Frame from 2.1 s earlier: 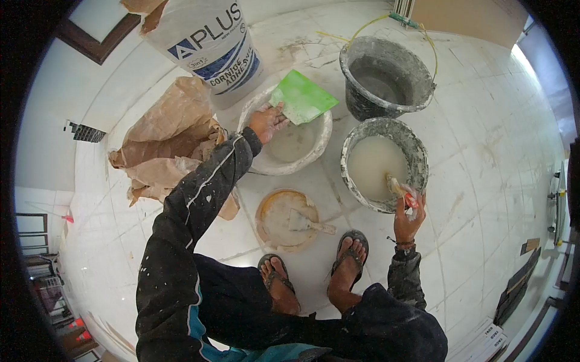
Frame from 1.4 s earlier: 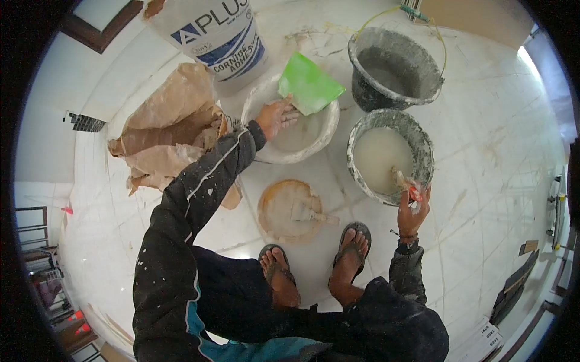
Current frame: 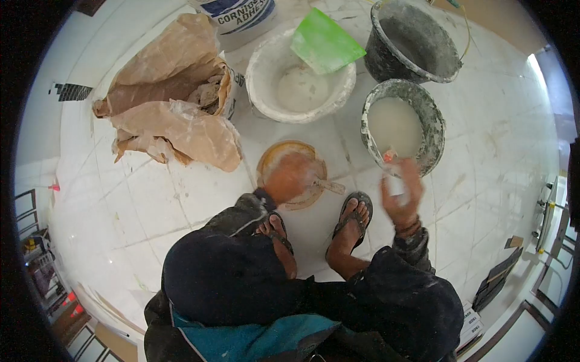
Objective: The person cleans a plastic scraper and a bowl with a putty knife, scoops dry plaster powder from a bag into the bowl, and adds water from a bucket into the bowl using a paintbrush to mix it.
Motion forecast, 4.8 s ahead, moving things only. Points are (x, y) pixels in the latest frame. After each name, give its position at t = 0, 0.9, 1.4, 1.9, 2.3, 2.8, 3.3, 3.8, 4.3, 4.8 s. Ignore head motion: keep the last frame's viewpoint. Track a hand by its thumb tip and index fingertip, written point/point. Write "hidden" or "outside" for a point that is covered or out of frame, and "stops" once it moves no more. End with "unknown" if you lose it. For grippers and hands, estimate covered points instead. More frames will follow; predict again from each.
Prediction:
orange mixing bowl: (292, 175) (299, 200) (295, 185) (286, 167) (279, 166) (278, 182) (273, 183) (273, 177) (274, 179) (272, 185)
putty knife: (325, 185) (320, 175) (322, 175) (331, 170) (318, 150) (309, 182) (314, 166) (317, 168) (314, 179) (307, 163)
left hand: (308, 182)/(319, 164) (297, 170)/(299, 162) (289, 166)/(289, 149) (266, 155)/(264, 140) (261, 158)/(256, 143) (261, 165)/(260, 151) (267, 165)/(266, 152) (269, 166)/(267, 151) (259, 171)/(255, 157) (266, 166)/(261, 151)
right hand: (380, 176)/(383, 160) (342, 193)/(332, 172) (348, 190)/(336, 172) (337, 183)/(336, 169) (336, 171)/(327, 152) (329, 191)/(321, 177) (328, 172)/(328, 166) (330, 174)/(331, 168) (323, 188)/(325, 174) (322, 172)/(312, 156)

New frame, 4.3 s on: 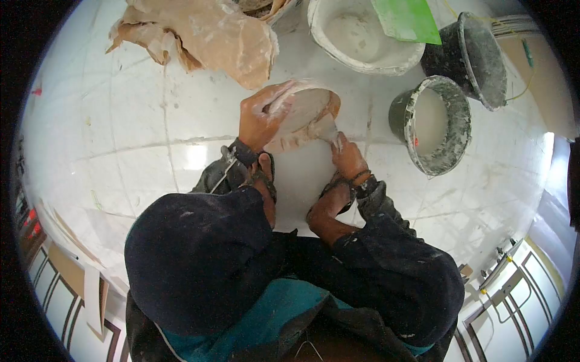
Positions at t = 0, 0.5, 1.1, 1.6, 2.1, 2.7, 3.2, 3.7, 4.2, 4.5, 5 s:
orange mixing bowl: (302, 116) (296, 121) (303, 114) (310, 114) (312, 112) (303, 117) (310, 122) (303, 122) (317, 129) (322, 147) (325, 138)
putty knife: (329, 132) (338, 112) (334, 130) (343, 120) (349, 109) (341, 123) (348, 116) (320, 150) (352, 138) (342, 157) (340, 143)
left hand: (292, 100)/(291, 83) (302, 98)/(299, 79) (300, 88)/(301, 78) (308, 98)/(313, 83) (307, 94)/(310, 82) (266, 99)/(266, 86) (312, 97)/(311, 88) (284, 90)/(283, 86) (283, 113)/(283, 106) (297, 127)/(292, 119) (288, 128)/(292, 114)
right hand: (334, 145)/(341, 131) (348, 128)/(344, 108) (342, 138)/(346, 130) (347, 133)/(352, 126) (354, 127)/(361, 118) (343, 132)/(345, 118) (359, 130)/(362, 122) (325, 158)/(332, 159) (349, 153)/(359, 139) (346, 166)/(348, 145) (340, 151)/(348, 134)

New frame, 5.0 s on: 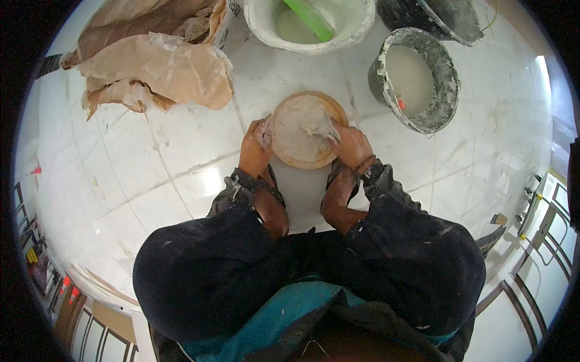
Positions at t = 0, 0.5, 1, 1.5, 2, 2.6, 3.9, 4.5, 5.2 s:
orange mixing bowl: (309, 129) (308, 124) (310, 128) (310, 127) (309, 129) (308, 134) (309, 130) (302, 149) (299, 118)
putty knife: (326, 129) (304, 121) (324, 115) (321, 113) (291, 158) (298, 147) (319, 158) (322, 164) (299, 155)
left hand: (270, 132)/(270, 117) (270, 135)/(272, 118) (277, 117)/(272, 108) (277, 118)/(277, 112) (274, 125)/(273, 118) (272, 127)/(270, 117) (278, 122)/(273, 104) (279, 126)/(275, 111) (272, 95)/(272, 98)
right hand: (329, 137)/(332, 119) (314, 127)/(306, 111) (330, 121)/(328, 109) (313, 121)/(315, 104) (304, 172)/(290, 161) (311, 166)/(297, 155) (334, 173)/(322, 163) (334, 182)/(322, 174) (320, 174)/(310, 168)

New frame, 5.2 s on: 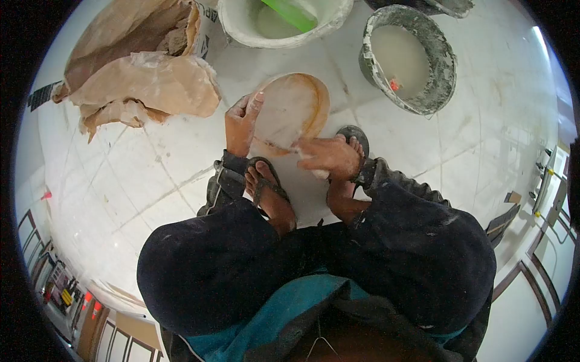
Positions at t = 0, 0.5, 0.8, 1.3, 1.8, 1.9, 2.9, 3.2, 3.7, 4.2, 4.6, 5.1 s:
orange mixing bowl: (289, 114) (275, 106) (272, 105) (275, 106) (273, 106) (269, 105) (277, 118) (275, 127) (271, 126) stops
putty knife: (295, 150) (300, 137) (295, 136) (318, 104) (313, 115) (307, 117) (281, 136) (271, 137) (283, 116) (229, 62) (148, 41) (155, 58)
left hand: (258, 95)/(261, 97) (236, 98)/(242, 97) (233, 98)/(240, 97) (247, 93)/(247, 93) (241, 94)/(242, 95) (239, 95)/(241, 96) (233, 110)/(240, 104) (230, 121)/(244, 114) (221, 121)/(239, 114) (177, 121)/(178, 119) (146, 89)/(143, 88) (143, 91)/(160, 64)
right hand: (317, 168)/(306, 162) (317, 155)/(305, 147) (312, 152)/(300, 144) (340, 115)/(332, 100) (334, 127)/(327, 114) (329, 131)/(322, 118) (297, 147)/(290, 134) (295, 149)/(287, 137) (304, 129)/(296, 117) (261, 84)/(250, 65) (168, 48)/(166, 38) (179, 76)/(171, 56)

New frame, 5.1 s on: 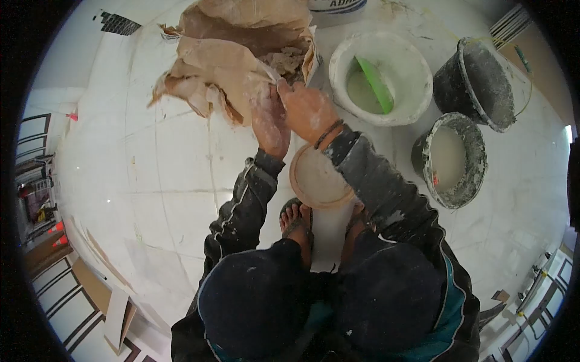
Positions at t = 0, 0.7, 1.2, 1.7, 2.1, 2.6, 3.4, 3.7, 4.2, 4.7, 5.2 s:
putty knife: (274, 76) (287, 86) (352, 107) (297, 74) (218, 74) (198, 97) (212, 59) (204, 75) (236, 78) (251, 72) (251, 71)
rectangular metal scraper blade: hidden hidden hidden hidden hidden hidden hidden (287, 62) (290, 41) (263, 77) (261, 75)
left hand: (251, 98)/(271, 82) (248, 97)/(281, 73) (333, 131)/(344, 120) (313, 104)/(316, 94) (235, 101)/(227, 90) (221, 100)/(218, 101) (218, 84)/(217, 84) (203, 94)/(217, 93) (234, 99)/(245, 101) (264, 90)/(264, 81) (266, 89)/(265, 82)
right hand: (288, 105)/(287, 84) (320, 122)/(310, 97) (359, 143)/(376, 110) (376, 159)/(381, 135) (359, 111)/(345, 83) (295, 124)/(278, 109) (299, 101)/(300, 95) (297, 59)/(295, 51) (305, 42)/(297, 22) (279, 88)/(264, 68) (273, 83)/(264, 65)

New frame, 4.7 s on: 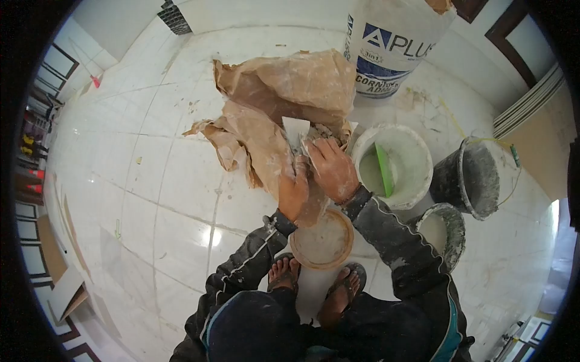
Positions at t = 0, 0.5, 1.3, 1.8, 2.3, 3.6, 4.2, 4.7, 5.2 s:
putty knife: (295, 138) (294, 136) (316, 151) (317, 147) (308, 136) (312, 143) (304, 138) (304, 143) (306, 144)
rectangular metal scraper blade: (306, 147) (304, 144) (344, 123) (329, 124) (324, 135) (358, 118) (306, 159) (312, 151) (317, 137)
left hand: (302, 158)/(303, 148) (304, 157)/(302, 149) (296, 166)/(305, 162) (298, 166)/(310, 163) (290, 155)/(303, 149) (302, 162)/(315, 165) (301, 155)/(305, 147) (301, 162)/(304, 155) (303, 161)/(303, 150)
right hand: (316, 160)/(310, 140) (312, 154)/(309, 137) (354, 116)/(346, 115) (335, 119)/(328, 132) (333, 129)/(327, 134) (359, 123)/(365, 117) (316, 166)/(312, 146) (321, 159)/(318, 144) (316, 152)/(316, 141)

